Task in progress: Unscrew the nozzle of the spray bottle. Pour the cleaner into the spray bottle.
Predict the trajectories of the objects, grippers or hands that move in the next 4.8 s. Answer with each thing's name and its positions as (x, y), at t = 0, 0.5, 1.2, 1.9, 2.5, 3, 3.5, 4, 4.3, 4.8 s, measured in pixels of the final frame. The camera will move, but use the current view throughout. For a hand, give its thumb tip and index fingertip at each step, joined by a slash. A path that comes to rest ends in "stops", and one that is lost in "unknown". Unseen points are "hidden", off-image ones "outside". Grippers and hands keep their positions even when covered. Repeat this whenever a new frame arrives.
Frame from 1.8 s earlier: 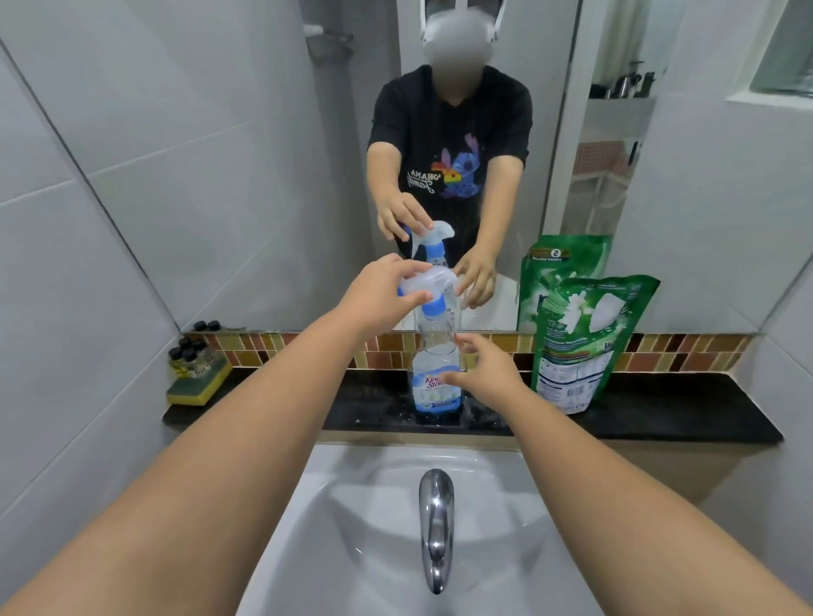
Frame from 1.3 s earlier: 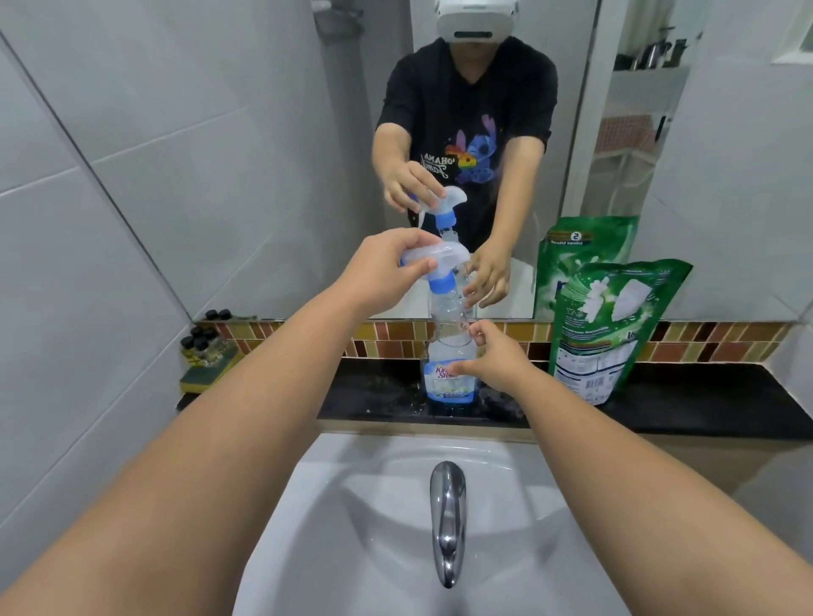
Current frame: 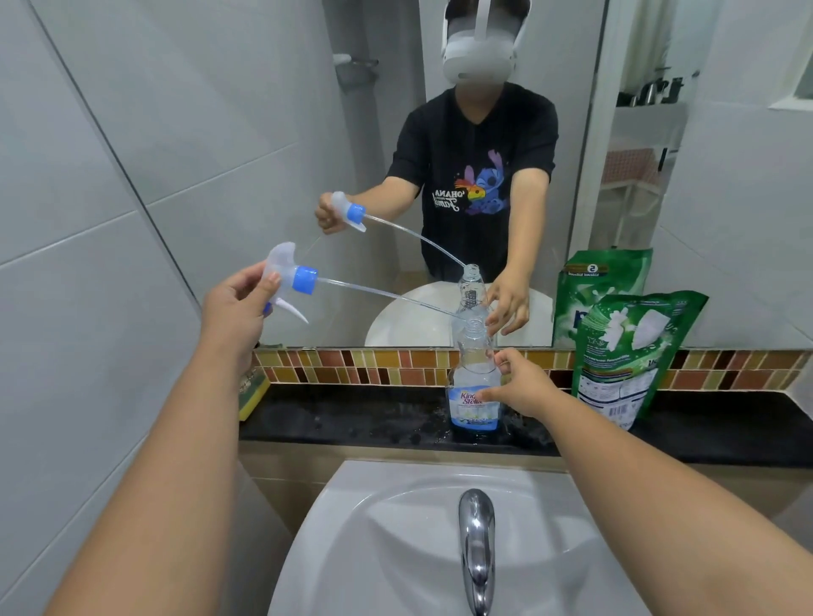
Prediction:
white and blue spray nozzle with tube: (291, 274) (276, 370) (384, 492) (410, 509) (421, 507) stops
clear bottle with blue label: (474, 380) (473, 382) (473, 379) (473, 378) (472, 382) (482, 378) (495, 378) (501, 375) (498, 373) (508, 357)
green cleaner refill pouch: (628, 357) (628, 357) (628, 357) (628, 357) (628, 357) (628, 357) (626, 358) (614, 364) (617, 345) (602, 301)
left hand: (277, 272)/(273, 256) (262, 369)/(262, 364) (371, 490)/(366, 487) (399, 502)/(391, 501) (429, 396)/(421, 379) (479, 361)/(458, 336) (486, 364)/(470, 343) (488, 365)/(476, 344) (490, 362)/(477, 343) (537, 361)/(502, 330)
right hand: (471, 399)/(489, 365) (474, 398)/(490, 366) (479, 395)/(492, 359) (480, 395)/(493, 362) (566, 383)/(570, 367) (661, 378)/(674, 366) (643, 381)/(640, 382) (666, 371)/(655, 371) (684, 356)/(671, 358) (677, 308)/(663, 316)

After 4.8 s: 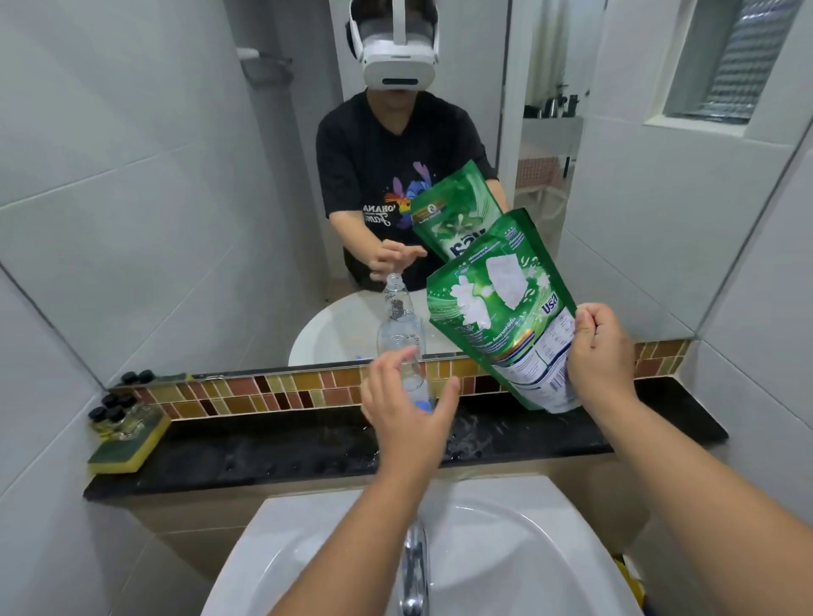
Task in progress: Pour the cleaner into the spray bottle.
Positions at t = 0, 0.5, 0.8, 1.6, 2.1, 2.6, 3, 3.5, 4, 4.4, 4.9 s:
clear bottle with blue label: (409, 372) (409, 372) (409, 372) (378, 407) (362, 407) stops
green cleaner refill pouch: (511, 314) (506, 333) (497, 340) (481, 322) (467, 312) (457, 300) (461, 295) (455, 290) (452, 286) (449, 286) (456, 280)
left hand: (455, 377)/(418, 347) (465, 362)/(472, 364) (458, 363)/(463, 366) (417, 371)/(382, 339) (411, 367)/(390, 340) stops
right hand: (581, 312)/(570, 320) (540, 336)/(528, 341) (526, 338)/(518, 336) (511, 282)/(527, 294) (486, 267)/(506, 272) (473, 257)/(508, 256) (470, 253)/(499, 251) (465, 249)/(494, 245) (460, 245)/(491, 242) (461, 244)/(493, 241) (462, 239)/(492, 235)

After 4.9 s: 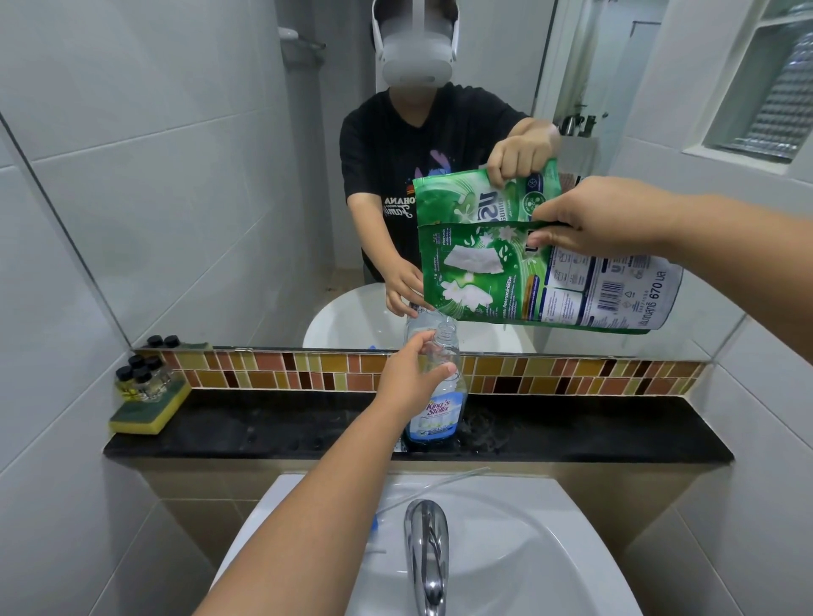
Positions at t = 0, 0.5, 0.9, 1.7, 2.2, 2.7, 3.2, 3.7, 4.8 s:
green cleaner refill pouch: (544, 276) (546, 275) (545, 274) (549, 276) (550, 272) (550, 271) (549, 295) (553, 317) (544, 337)
right hand: (526, 239)/(555, 239) (529, 238)/(559, 237) (529, 237)/(556, 236) (535, 237)/(563, 238) (535, 235)/(560, 235) (534, 235)/(564, 236) (538, 261)/(565, 262) (566, 291)/(583, 302) (573, 320)/(580, 342)

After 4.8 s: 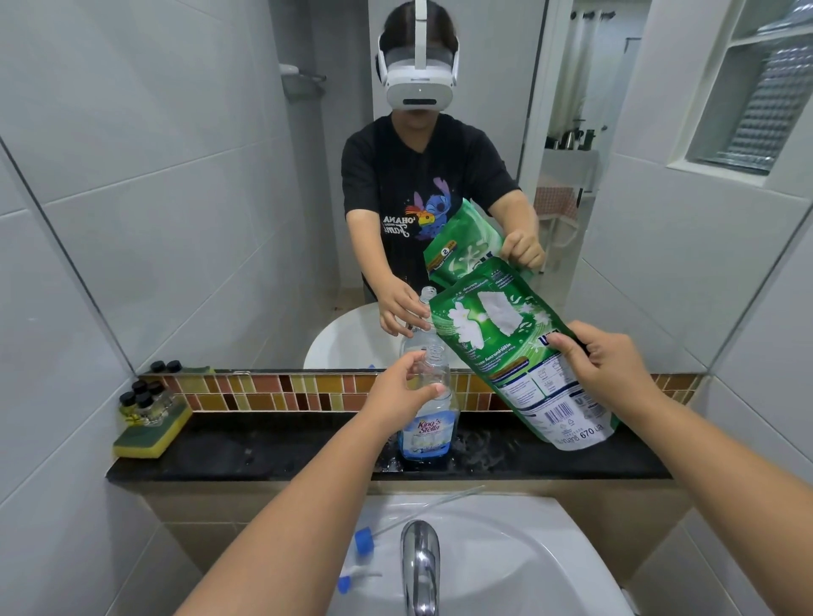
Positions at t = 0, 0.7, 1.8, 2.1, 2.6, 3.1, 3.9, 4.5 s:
green cleaner refill pouch: (525, 354) (535, 319) (523, 305) (523, 305) (522, 302) (521, 301) stops
right hand: (552, 337)/(560, 358) (540, 287)/(559, 302) (508, 273)/(538, 274) (504, 272)/(533, 272) (502, 271)/(535, 268) (500, 268)/(527, 268) (498, 269)/(526, 270) (497, 263)/(534, 262)

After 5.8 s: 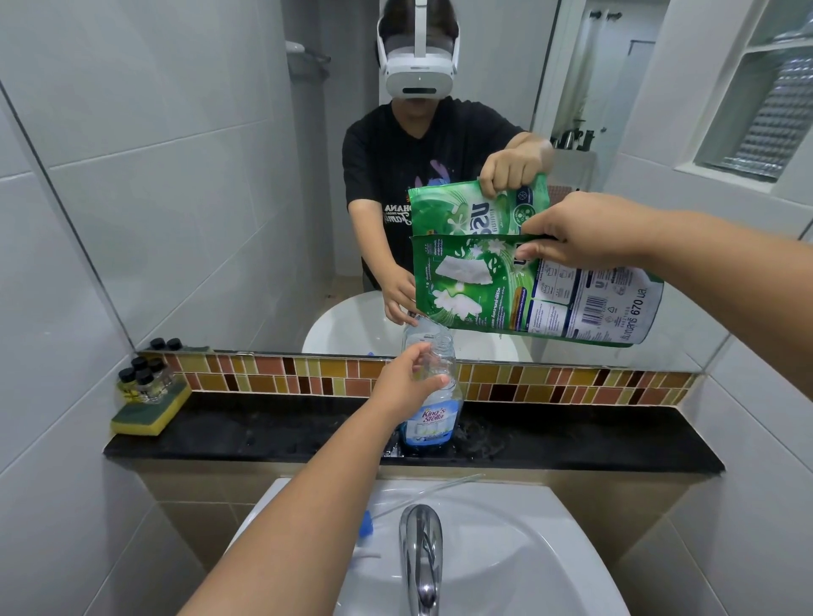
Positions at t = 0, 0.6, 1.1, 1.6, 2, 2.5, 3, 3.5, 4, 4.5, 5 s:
green cleaner refill pouch: (532, 287) (534, 287) (532, 285) (532, 285) (531, 286) (533, 295) (533, 322) (538, 355) (544, 362) (552, 341) (508, 389)
left hand: (447, 375)/(429, 342) (447, 374)/(428, 342) (446, 374)/(428, 343) (446, 374)/(428, 343) (445, 374)/(428, 343) (445, 373)/(426, 342) (444, 373)/(427, 343) (444, 373)/(431, 343) (446, 377)/(434, 348) (425, 320)/(411, 293) (544, 292)/(509, 292)
right hand: (515, 252)/(548, 252) (516, 252)/(548, 253) (516, 249)/(545, 251) (516, 251)/(544, 252) (514, 250)/(541, 251) (516, 260)/(544, 261) (534, 290)/(546, 302) (560, 327)/(555, 340) (564, 337)/(562, 353) (595, 335)/(573, 341) (552, 373)/(530, 370)

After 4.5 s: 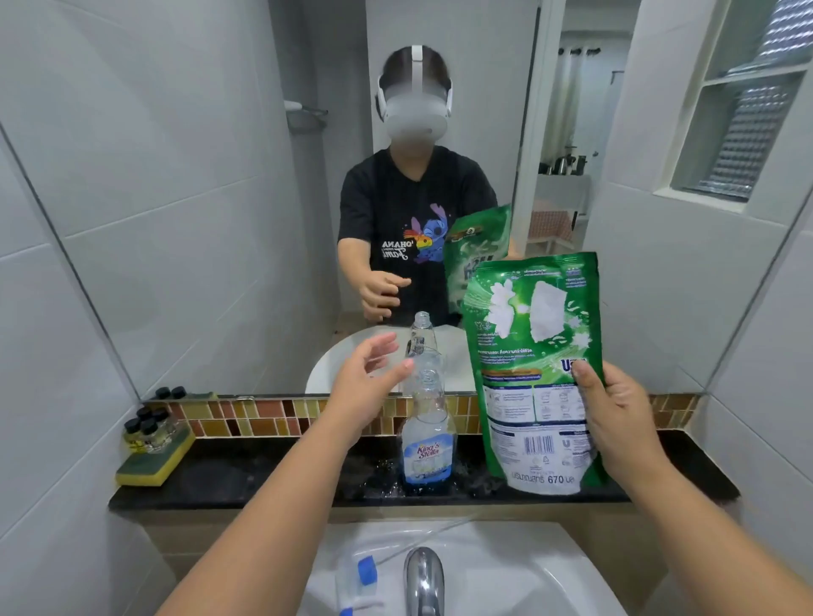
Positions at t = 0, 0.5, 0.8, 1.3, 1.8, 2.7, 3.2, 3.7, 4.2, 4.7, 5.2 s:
green cleaner refill pouch: (535, 372) (488, 424) (515, 417) (526, 380) (533, 390) (524, 351) (520, 339) (515, 337) (511, 328) (509, 323) (505, 318)
left hand: (412, 358)/(398, 331) (513, 328)/(481, 329) (546, 326)/(532, 330) (521, 281)/(513, 288) (454, 308)/(450, 317) (419, 339)/(419, 338) (418, 338)/(415, 336) (414, 341)/(412, 339) stops
right hand: (574, 365)/(555, 371) (531, 406)/(511, 403) (579, 451)/(553, 427) (596, 434)/(552, 418) (639, 433)/(586, 411) (610, 347)/(592, 345) (603, 328)/(600, 334) (595, 323)/(592, 326) (590, 306)/(584, 307) (586, 294)/(582, 294) (580, 287)/(578, 287)

